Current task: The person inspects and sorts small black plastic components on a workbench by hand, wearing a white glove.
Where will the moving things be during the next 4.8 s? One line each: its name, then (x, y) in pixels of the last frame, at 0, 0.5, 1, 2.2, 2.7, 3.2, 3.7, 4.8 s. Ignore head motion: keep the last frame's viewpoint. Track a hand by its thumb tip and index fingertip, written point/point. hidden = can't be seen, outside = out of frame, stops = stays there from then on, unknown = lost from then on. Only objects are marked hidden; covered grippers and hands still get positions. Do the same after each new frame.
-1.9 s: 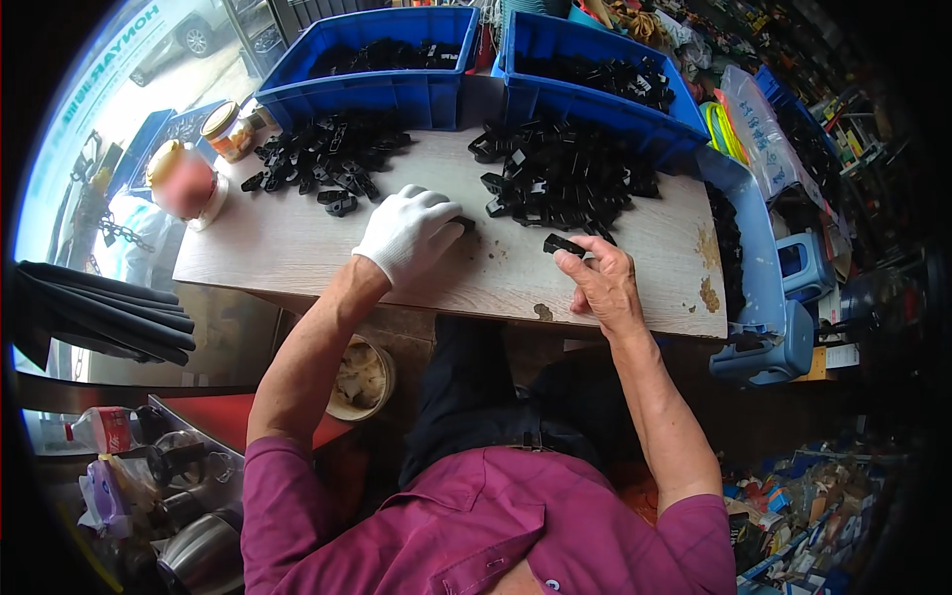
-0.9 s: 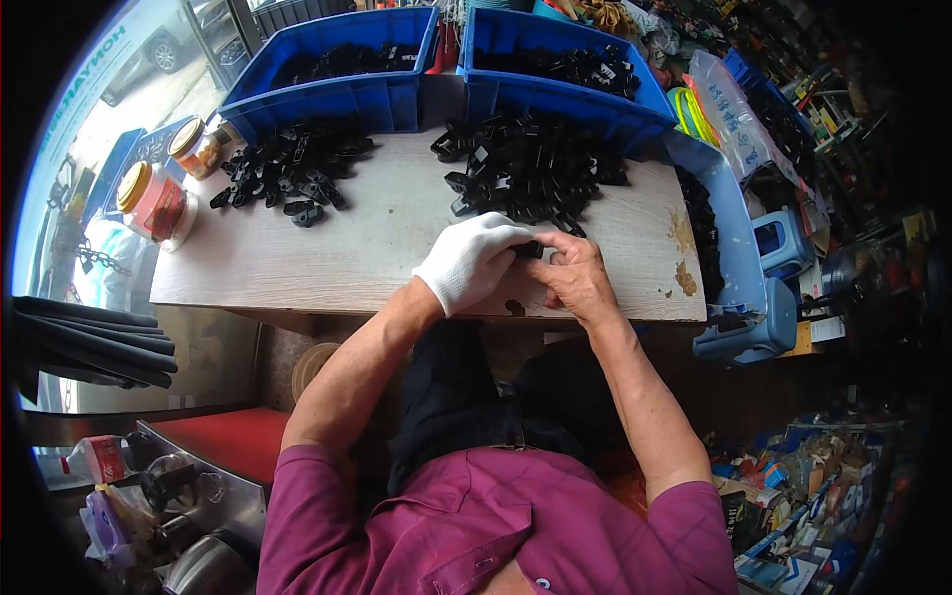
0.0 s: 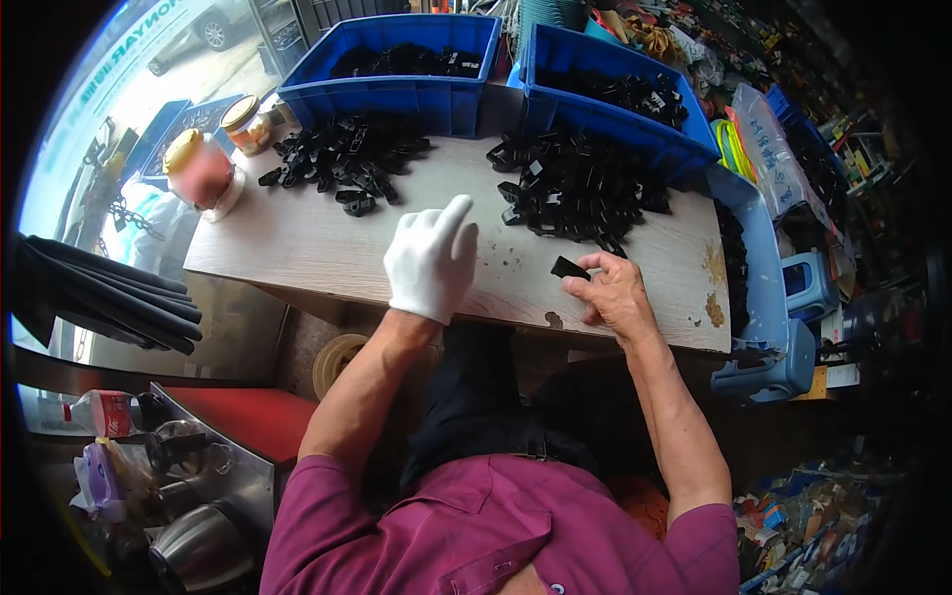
small black plastic insert: hidden (383, 213) (446, 210) (456, 196) stops
small black plastic insert: hidden (398, 225) (465, 222) hidden hidden (510, 266) (531, 253) hidden
black plastic clip housing: hidden hidden hidden (618, 243) (592, 257) (590, 258) (588, 261) (593, 275)
left hand: (468, 225)/(468, 195) (404, 232)/(391, 219) (460, 234)/(455, 217) (494, 232)/(497, 222) (507, 269)/(499, 254) (489, 271)/(501, 257) (523, 264)/(530, 249) (565, 289)/(585, 270)
right hand: (565, 282)/(574, 269) (733, 226)/(739, 234) (598, 253)/(616, 247) (617, 254)/(623, 258) (592, 272)/(600, 272) (589, 273)/(600, 273) (589, 277)/(598, 274) (590, 287)/(588, 270)

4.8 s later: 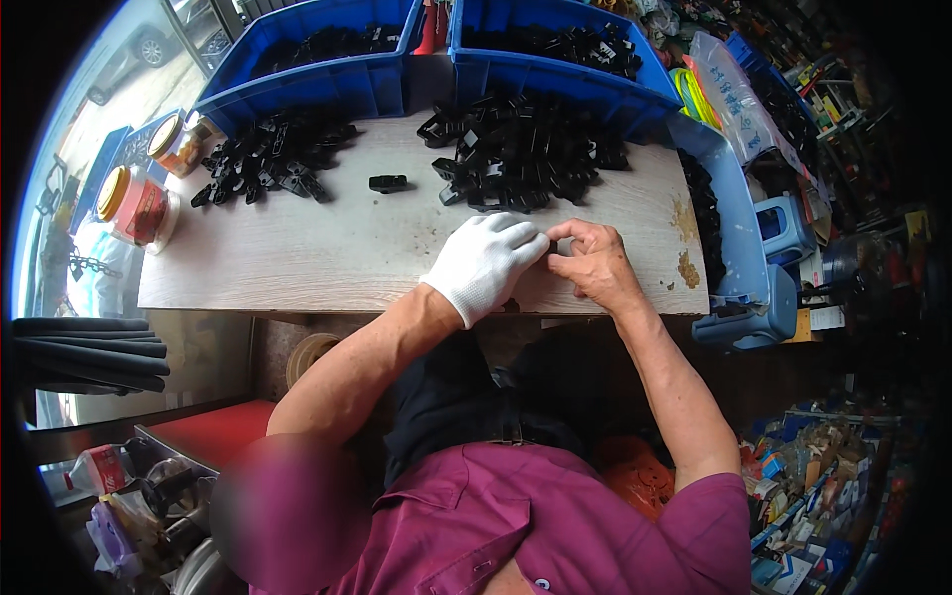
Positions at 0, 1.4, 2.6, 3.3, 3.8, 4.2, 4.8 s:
small black plastic insert: (388, 183) hidden (475, 232) (489, 235) (496, 233) (528, 229) hidden
black plastic clip housing: hidden hidden (558, 212) (546, 222) (537, 230) (542, 230) (552, 238)
left hand: (522, 266)/(542, 242) (411, 222)/(413, 201) (470, 245)/(471, 221) (484, 246)/(486, 220) (494, 244)/(495, 218) (514, 234)/(529, 216) (520, 257)/(537, 236)
right hand: (550, 260)/(547, 241) (561, 196)/(574, 199) (557, 232)/(560, 206) (544, 244)/(548, 216) (543, 244)/(547, 217) (541, 248)/(537, 225) (546, 253)/(537, 232)

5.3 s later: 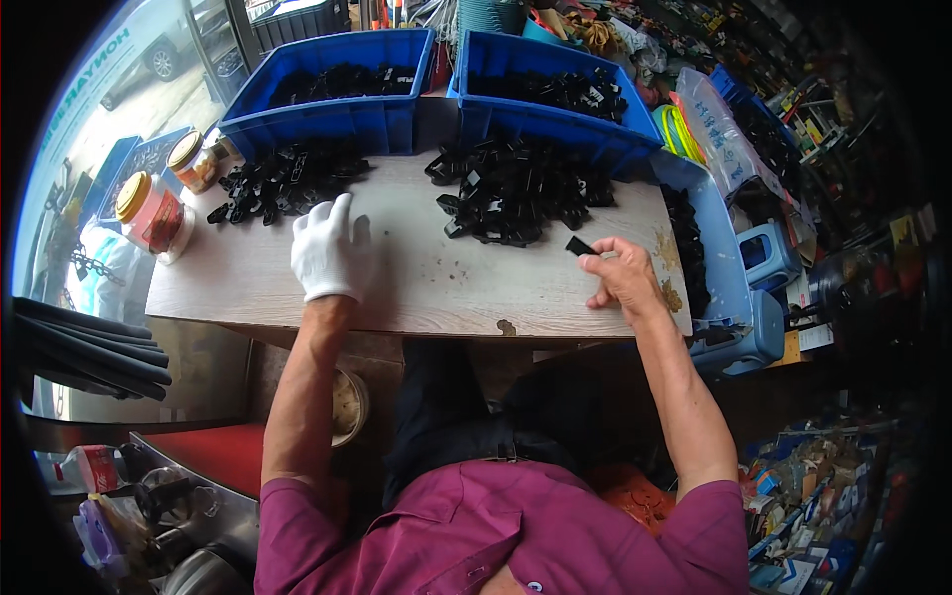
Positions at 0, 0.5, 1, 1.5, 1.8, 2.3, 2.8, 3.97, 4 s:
small black plastic insert: hidden (391, 217) (393, 223) (396, 229) (397, 232) (423, 246) (452, 240) hidden hidden
black plastic clip housing: hidden hidden hidden (530, 235) (527, 236) (533, 242) (537, 247) (503, 267) (503, 266)
left hand: (361, 222)/(353, 203) (386, 244)/(399, 235) (389, 247)/(408, 227) (395, 239)/(397, 220) (391, 236)/(386, 225) (414, 256)/(418, 235) (448, 255)/(446, 230) (476, 280)/(488, 263) (477, 279)/(489, 262)
right hand: (586, 255)/(594, 247) (567, 238)/(576, 222) (534, 246)/(539, 225) (534, 246)/(540, 231) (540, 245)/(544, 235) (539, 241)/(550, 236) (533, 243)/(541, 244) (493, 280)/(492, 263) (494, 280)/(493, 263)

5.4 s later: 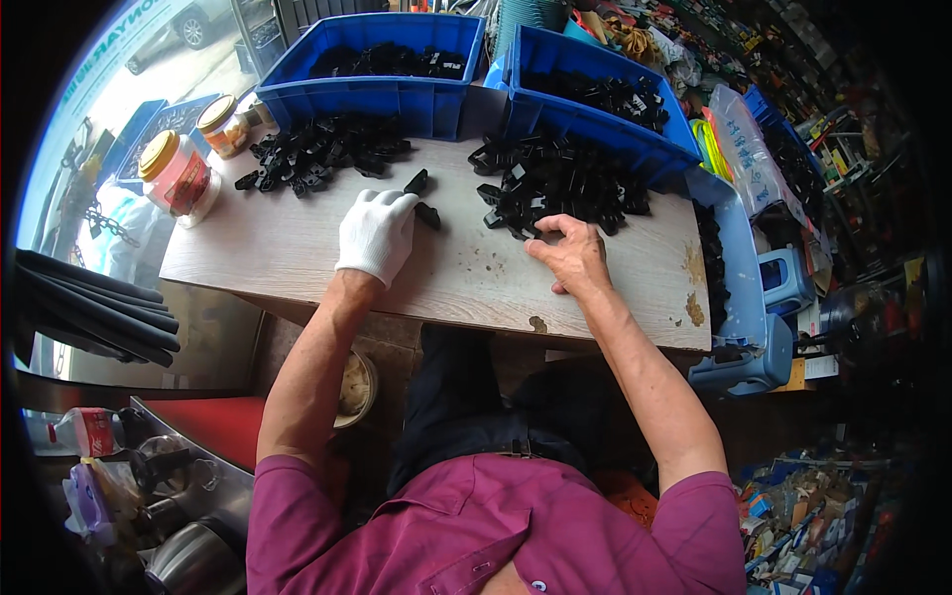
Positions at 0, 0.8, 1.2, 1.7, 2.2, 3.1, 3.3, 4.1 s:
small black plastic insert: (427, 216) (439, 208) (447, 214) (517, 248) hidden hidden hidden hidden
black plastic clip housing: (528, 232) (518, 247) (512, 243) (526, 249) (529, 251) (571, 264) (699, 205) hidden
left hand: (409, 211)/(412, 197) (424, 205)/(425, 203) (434, 220)/(442, 206) (497, 252)/(515, 239) (504, 257)/(522, 244) (501, 223)/(502, 212) (513, 223)/(519, 202) (541, 240)/(549, 225)
right hand: (527, 245)/(538, 227) (530, 259)/(541, 238) (519, 261)/(520, 236) (524, 263)/(522, 244) (527, 264)/(521, 245) (572, 272)/(579, 267) (703, 220)/(704, 227) (549, 246)/(554, 243)

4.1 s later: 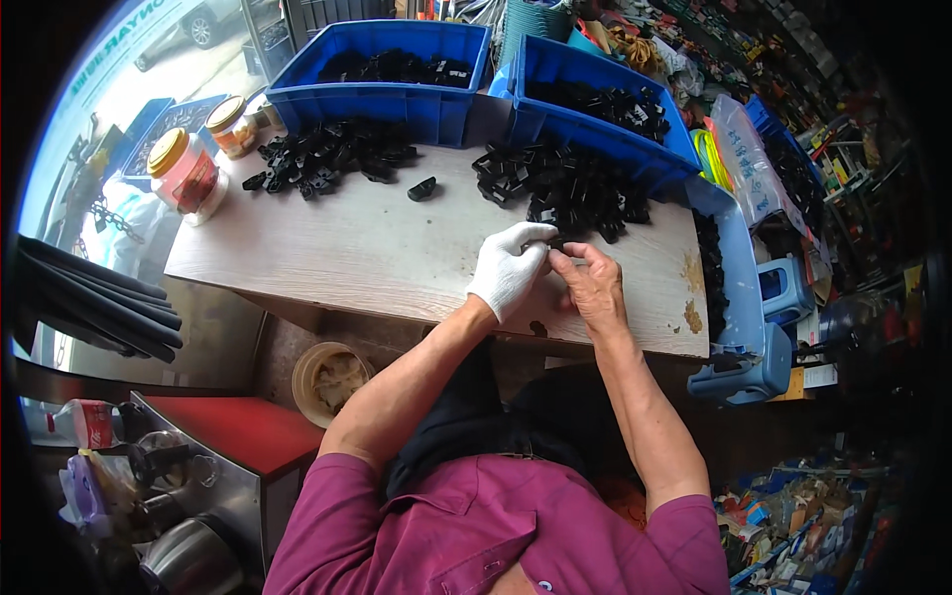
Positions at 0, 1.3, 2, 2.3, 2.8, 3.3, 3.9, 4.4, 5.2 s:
black plastic clip housing: (553, 244) (558, 267) (561, 266) (692, 231) hidden hidden hidden hidden hidden
small black plastic insert: hidden hidden hidden (399, 186) (440, 200) (447, 198) (447, 198) (447, 198) (479, 220)
small black plastic insert: hidden hidden hidden hidden hidden (404, 179) (526, 250) hidden hidden
black plastic clip housing: hidden hidden hidden hidden (575, 223) (569, 218) (534, 254) (531, 263) hidden
left hand: (543, 247)/(551, 233) (530, 272)/(549, 265) (398, 180)/(389, 160) (404, 195)/(394, 179) (418, 206)/(423, 199) (408, 193)/(404, 174) (512, 251)/(526, 237) (503, 275)/(521, 257) (467, 227)/(470, 216)
right hand: (551, 253)/(555, 250) (539, 273)/(542, 261) (556, 274)/(565, 265) (681, 226)/(685, 229) (560, 234)/(570, 212) (566, 223)/(574, 221) (523, 266)/(524, 250) (519, 278)/(516, 257) (632, 232)/(637, 230)

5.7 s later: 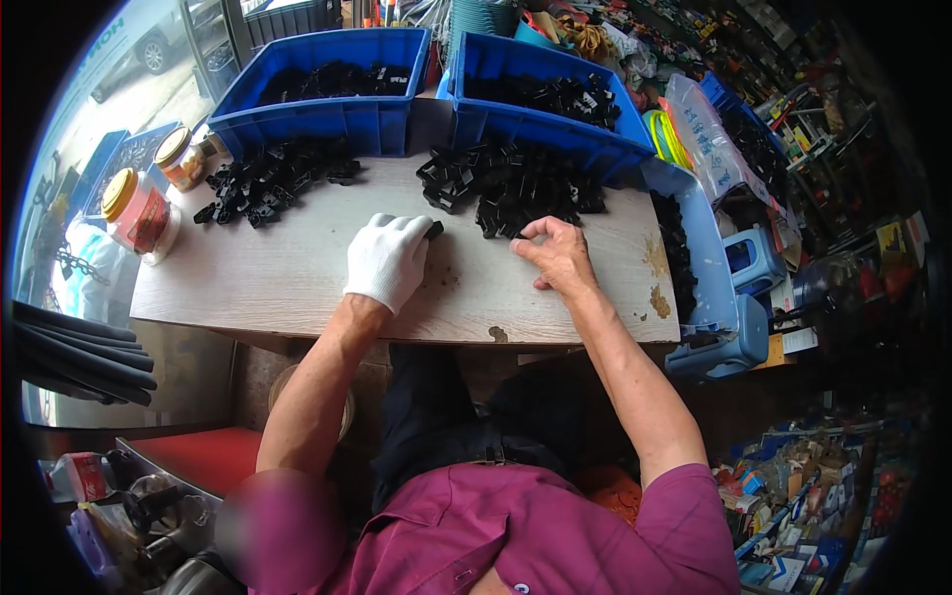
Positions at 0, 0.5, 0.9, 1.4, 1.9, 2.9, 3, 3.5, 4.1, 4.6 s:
small black plastic insert: (433, 231) (455, 239) (505, 261) hidden hidden hidden hidden hidden hidden hidden
black plastic clip housing: (513, 234) (519, 239) (515, 264) (527, 260) (516, 262) hidden hidden hidden hidden hidden
small black plastic insert: hidden hidden hidden hidden hidden hidden (401, 207) (433, 215) (438, 224) hidden
black plastic clip housing: hidden hidden hidden hidden hidden (491, 224) (490, 219) (452, 244) (453, 242) (467, 243)
left hand: (421, 239)/(425, 224) (442, 249)/(448, 227) (488, 266)/(504, 254) (501, 271)/(518, 257) (489, 266)/(502, 248) (378, 213)/(390, 203) (388, 214)/(398, 202) (426, 225)/(425, 203) (430, 234)/(436, 211) (446, 242)/(464, 228)
right hand: (515, 244)/(524, 237) (519, 254)/(528, 242) (515, 275)/(516, 259) (523, 272)/(516, 253) (523, 278)/(522, 261) (499, 232)/(508, 234) (487, 232)/(496, 233) (464, 245)/(475, 240) (463, 246)/(469, 242) (462, 259)/(465, 241)

